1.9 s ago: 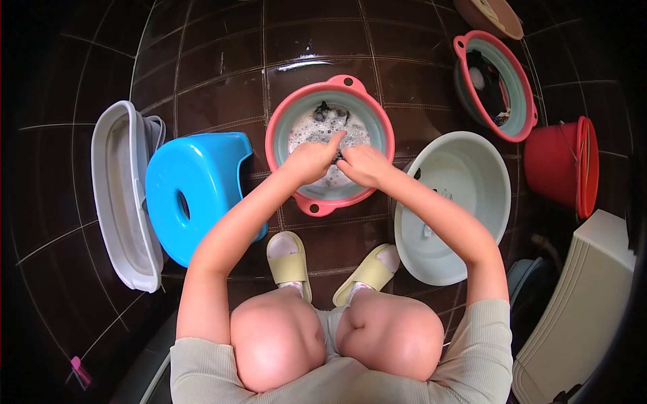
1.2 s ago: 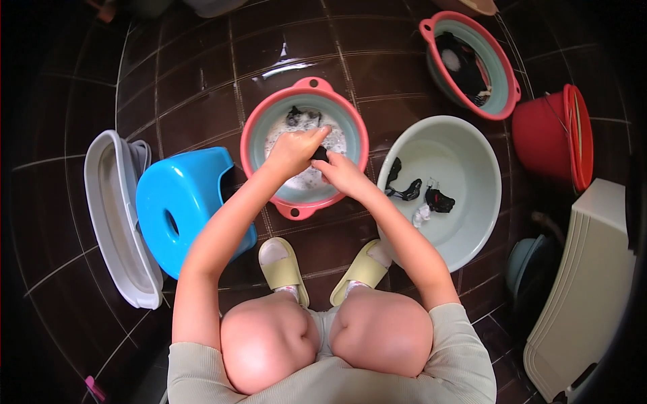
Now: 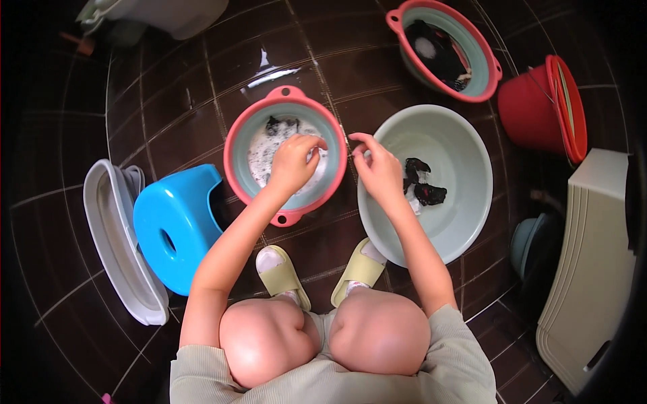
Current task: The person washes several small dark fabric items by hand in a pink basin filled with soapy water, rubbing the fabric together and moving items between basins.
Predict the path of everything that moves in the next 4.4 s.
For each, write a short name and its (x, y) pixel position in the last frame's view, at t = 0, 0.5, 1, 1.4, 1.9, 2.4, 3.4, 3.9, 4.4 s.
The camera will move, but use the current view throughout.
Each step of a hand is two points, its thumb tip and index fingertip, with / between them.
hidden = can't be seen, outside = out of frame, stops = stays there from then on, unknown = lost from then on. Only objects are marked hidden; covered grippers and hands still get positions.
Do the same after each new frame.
black sock with gray pattern: (281, 126) (281, 126) (289, 145) (280, 142) (278, 156) (289, 158) (299, 165) (284, 162) (290, 146)
left hand: (314, 153)/(322, 147) (275, 173)/(267, 146) (283, 152)/(275, 140) (271, 137)/(274, 136) (279, 142)/(257, 129) (279, 154)/(279, 150) (284, 165)/(292, 160) (271, 146)/(288, 144) (262, 142)/(271, 143)
right hand: (359, 155)/(355, 140) (304, 161)/(301, 155) (302, 144)/(298, 134) (295, 148)/(292, 127) (289, 151)/(287, 147) (289, 160)/(293, 156) (314, 152)/(309, 144) (309, 131)/(298, 142) (323, 112)/(312, 119)

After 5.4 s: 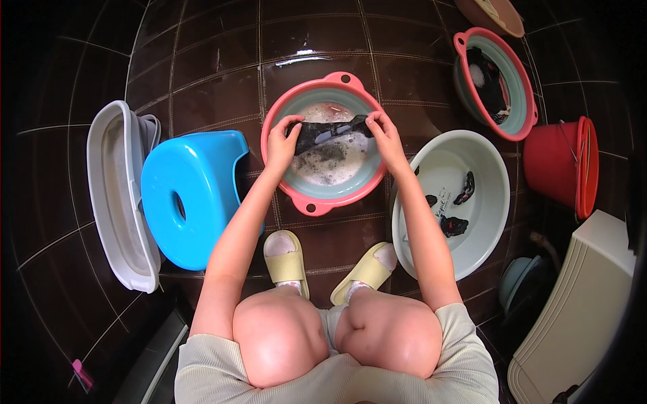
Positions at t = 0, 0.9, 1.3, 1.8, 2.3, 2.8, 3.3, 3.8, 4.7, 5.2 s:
black sock with gray pattern: (330, 133) (323, 137) (329, 145) (324, 150) (326, 150) (324, 151) (318, 168) (317, 166) (323, 144) (325, 139)
left hand: (299, 128)/(302, 120) (283, 131)/(289, 117) (314, 142)/(317, 133) (318, 138)/(310, 135) (318, 137)/(309, 138) (321, 116)/(324, 127) (319, 121)/(331, 135) (316, 117)/(320, 135) (310, 133)/(302, 126) (323, 119)/(327, 127)
right hand: (366, 122)/(367, 121) (355, 125)/(351, 120) (353, 147)/(348, 129) (338, 134)/(337, 140) (331, 133)/(341, 131) (321, 118)/(323, 127) (321, 124)/(318, 144) (321, 131)/(316, 144) (332, 131)/(341, 128) (316, 125)/(322, 134)

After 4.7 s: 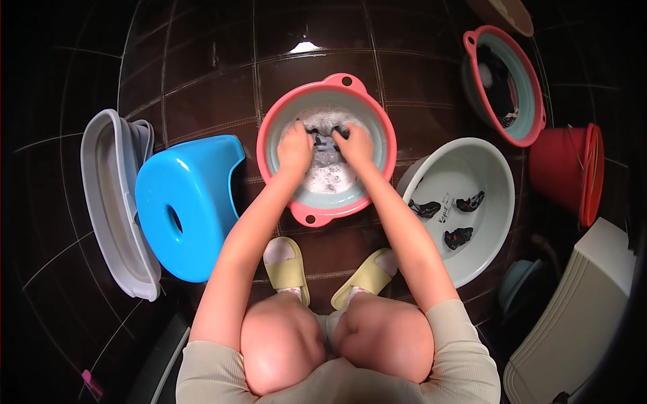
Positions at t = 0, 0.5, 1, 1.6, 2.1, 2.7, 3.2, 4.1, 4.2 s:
black sock with gray pattern: (325, 146) (327, 144) (325, 151) (326, 149) (325, 147) (350, 150) (339, 141) (329, 144) (332, 142)
left hand: (311, 135)/(302, 127) (325, 122)/(329, 131) (318, 119)/(331, 132) (316, 121)/(330, 134) (320, 115)/(330, 127) (308, 135)/(312, 134) (317, 140)/(321, 131) (323, 117)/(327, 131) (328, 117)/(334, 131)
right hand: (335, 132)/(344, 129) (317, 131)/(324, 139) (321, 129)/(319, 138) (318, 138)/(318, 142) (336, 112)/(337, 121) (352, 129)/(347, 128) (353, 130)/(342, 112) (334, 119)/(339, 123) (332, 120)/(337, 126)

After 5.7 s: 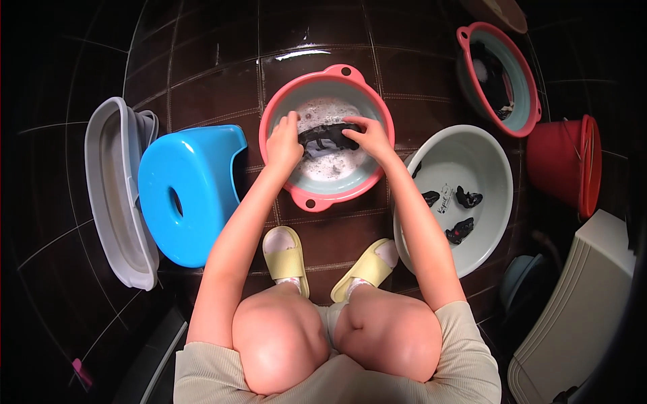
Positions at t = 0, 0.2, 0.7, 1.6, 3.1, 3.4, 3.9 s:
black sock with gray pattern: (327, 139) (319, 135) (323, 130) (329, 157) (335, 162) (323, 142) (324, 131)
left hand: (289, 139)/(291, 125) (312, 139)/(316, 122) (316, 117)/(306, 121) (322, 109)/(331, 123) (332, 123)/(340, 135) (317, 126)/(318, 134) (312, 152)/(311, 139)
right hand: (339, 134)/(338, 122) (331, 135)/(325, 118) (333, 108)/(328, 116) (327, 105)/(322, 119) (335, 105)/(337, 127) (348, 112)/(349, 129) (344, 136)/(344, 131)

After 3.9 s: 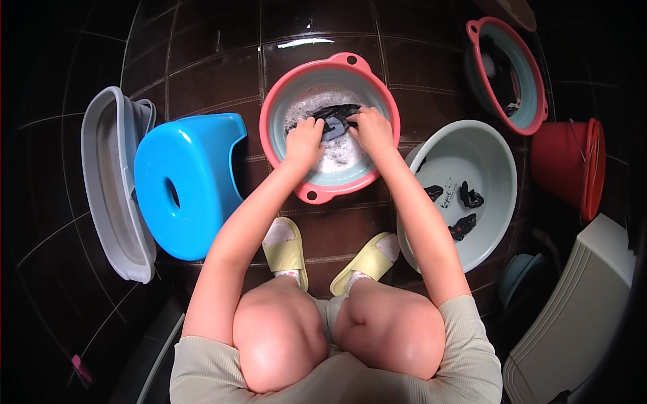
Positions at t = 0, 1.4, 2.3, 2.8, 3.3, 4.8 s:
black sock with gray pattern: (333, 121) (330, 127) (329, 153) (327, 143) (339, 143) (328, 122)
left hand: (320, 142)/(319, 128) (322, 109)/(312, 110) (324, 100)/(336, 118) (330, 92)/(342, 108) (341, 113)/(347, 122) (321, 110)/(313, 111)
right hand: (353, 127)/(354, 122) (338, 110)/(349, 107) (330, 99)/(327, 117) (334, 92)/(333, 109) (345, 104)/(347, 122) (336, 109)/(347, 106)

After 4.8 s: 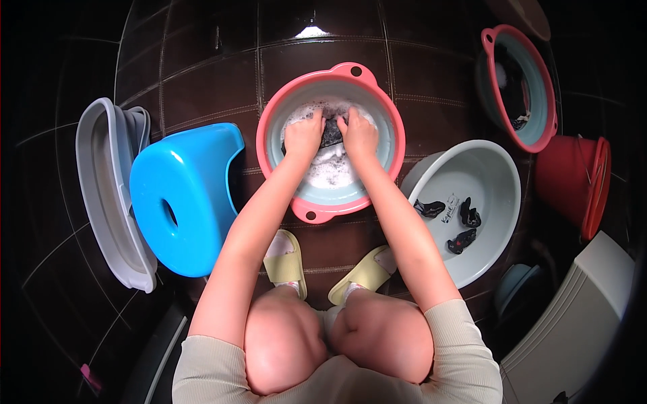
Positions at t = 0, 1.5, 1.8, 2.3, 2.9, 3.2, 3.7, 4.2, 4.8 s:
black sock with gray pattern: (331, 132) (321, 157) (329, 173) (337, 135) (332, 142) (331, 131) (322, 161) (327, 164) (338, 146)
left hand: (324, 119)/(316, 121) (328, 107)/(343, 122) (335, 108)/(344, 124) (325, 129)/(321, 134) (323, 130)/(316, 134) (329, 117)/(324, 116) (324, 111)/(337, 129) (335, 112)/(347, 128) (349, 121)/(354, 137)
right hand: (340, 119)/(352, 116) (331, 122)/(328, 136) (340, 115)/(333, 130) (372, 109)/(364, 114) (337, 129)/(349, 126) (345, 115)/(353, 124) (330, 122)/(328, 136) (340, 121)/(335, 135) (360, 123)/(358, 118)

